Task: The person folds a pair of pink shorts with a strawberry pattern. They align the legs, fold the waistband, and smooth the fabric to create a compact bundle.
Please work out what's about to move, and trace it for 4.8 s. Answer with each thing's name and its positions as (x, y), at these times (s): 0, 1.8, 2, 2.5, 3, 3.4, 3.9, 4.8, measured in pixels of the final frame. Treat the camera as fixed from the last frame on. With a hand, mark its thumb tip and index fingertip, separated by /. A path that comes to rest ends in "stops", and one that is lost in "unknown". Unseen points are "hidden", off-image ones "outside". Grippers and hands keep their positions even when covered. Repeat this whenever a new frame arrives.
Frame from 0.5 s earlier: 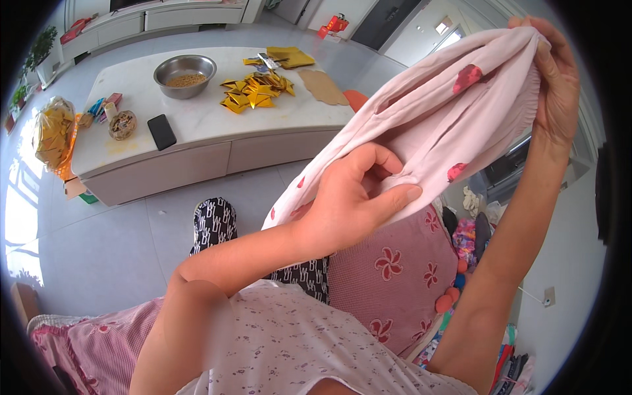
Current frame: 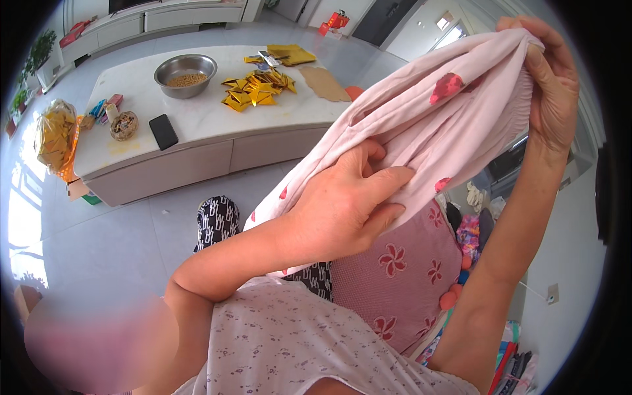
pink strawberry-print shorts: (420, 128) (428, 174) (423, 175) (410, 192) (369, 234) (349, 244) (332, 259) (336, 263)
left hand: (392, 210)/(407, 177) (341, 200)/(348, 177) (334, 197)/(337, 183) (310, 204)/(318, 191) (282, 225)/(298, 205) (271, 240)/(286, 225) (269, 255)/(284, 250) (270, 260)/(281, 252)
right hand: (532, 56)/(526, 29) (536, 118)/(538, 75) (535, 123)/(535, 80) (512, 146)/(522, 118) (440, 222)/(453, 202) (407, 252)/(417, 242) (383, 266)/(387, 265) (392, 271)/(400, 269)

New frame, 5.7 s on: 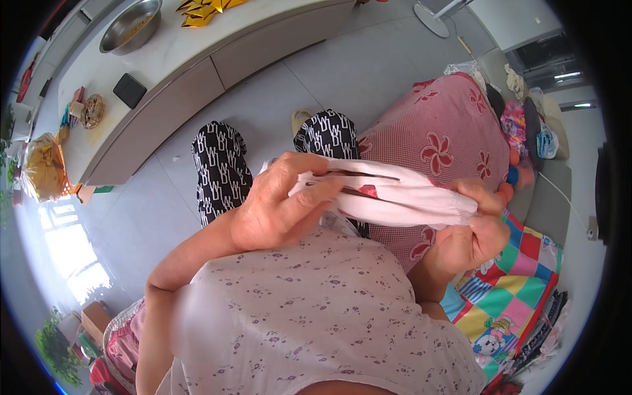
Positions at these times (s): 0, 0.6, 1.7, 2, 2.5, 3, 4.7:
pink strawberry-print shorts: (375, 195) (360, 188) (369, 179) (382, 197) (381, 199) (384, 201) (376, 212)
left hand: (318, 196)/(339, 179) (349, 240)/(372, 227) (353, 212)/(368, 203) (363, 215)/(365, 198) (361, 205)/(362, 188) (364, 215)/(375, 182) (352, 218)/(359, 198)
right hand: (459, 220)/(477, 216) (449, 216)/(468, 214) (454, 208)/(473, 209) (448, 225)/(468, 219) (442, 229)/(463, 223) (442, 230)/(461, 218) (441, 226)/(455, 211)

